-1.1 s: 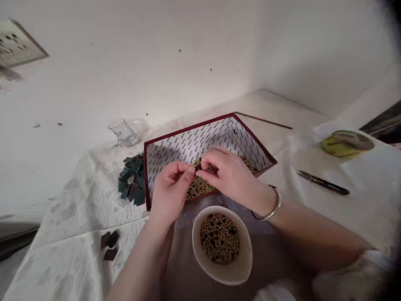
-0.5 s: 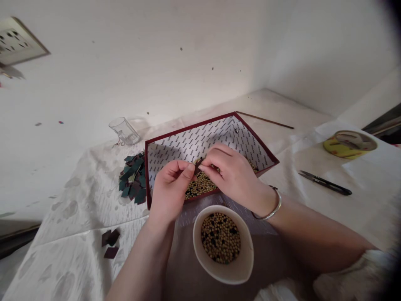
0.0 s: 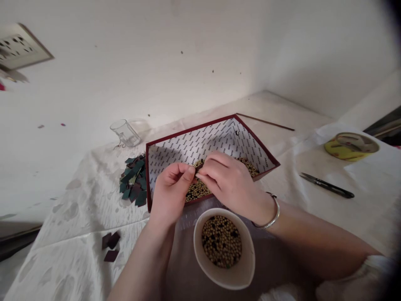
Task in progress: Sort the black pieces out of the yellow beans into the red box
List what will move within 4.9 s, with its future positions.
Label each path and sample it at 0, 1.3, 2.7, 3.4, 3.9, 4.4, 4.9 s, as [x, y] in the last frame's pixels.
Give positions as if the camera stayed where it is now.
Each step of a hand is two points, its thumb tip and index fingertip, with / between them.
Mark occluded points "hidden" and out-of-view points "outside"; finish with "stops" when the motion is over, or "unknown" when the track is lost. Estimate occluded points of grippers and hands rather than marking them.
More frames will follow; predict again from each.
right hand: [200, 172]/[204, 179] [218, 192]/[214, 191] [198, 170]/[200, 174] [199, 170]/[201, 174] [202, 167]/[203, 172] [200, 170]/[202, 174] [209, 235]/[216, 233]

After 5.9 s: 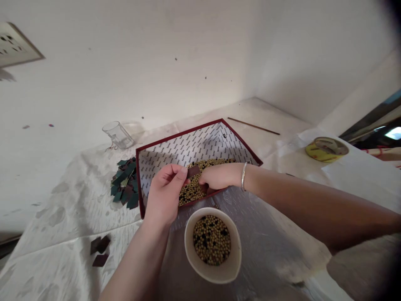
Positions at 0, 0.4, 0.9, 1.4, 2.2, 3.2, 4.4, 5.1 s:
small dark brown rectangular piece: [194, 171] [190, 169] [183, 170] [185, 171] stops
right hand: [211, 190]/[208, 195] [196, 165]/[202, 170] [187, 168]/[186, 171] [190, 167]/[191, 172] [204, 168]/[207, 171] [204, 178]/[207, 182] [188, 171]/[201, 179] [190, 171]/[197, 172]

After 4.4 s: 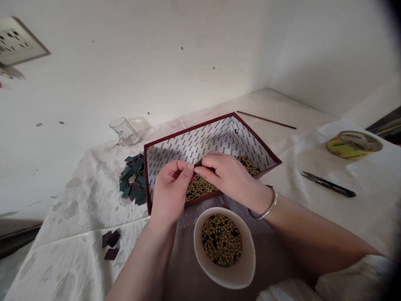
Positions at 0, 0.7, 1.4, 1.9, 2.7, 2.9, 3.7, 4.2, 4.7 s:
right hand: [196, 168]/[211, 177] [199, 169]/[207, 170] [200, 167]/[204, 172] [203, 166]/[200, 170] [204, 167]/[203, 170] [202, 168]/[201, 171] [216, 177]/[214, 176] [222, 187]/[222, 188] [211, 171]/[214, 172]

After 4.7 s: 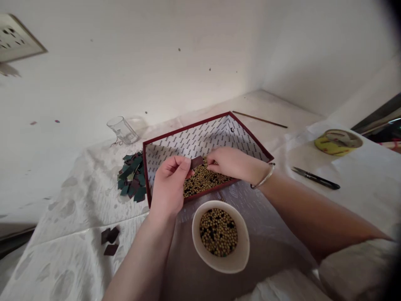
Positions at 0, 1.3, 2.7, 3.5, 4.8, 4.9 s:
right hand: [208, 167]/[211, 168] [200, 162]/[197, 158] [201, 162]/[200, 167] [208, 165]/[210, 169] [209, 145]/[210, 149] [208, 146]/[211, 150]

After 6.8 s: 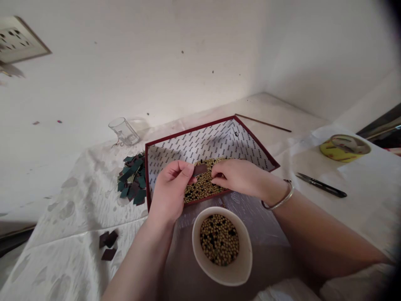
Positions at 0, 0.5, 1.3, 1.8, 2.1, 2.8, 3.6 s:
right hand: [213, 178]/[215, 179] [219, 193]/[216, 196] [202, 169]/[200, 172] [205, 170]/[203, 174] [210, 164]/[207, 170] [214, 182]/[212, 180] [216, 179]/[214, 182]

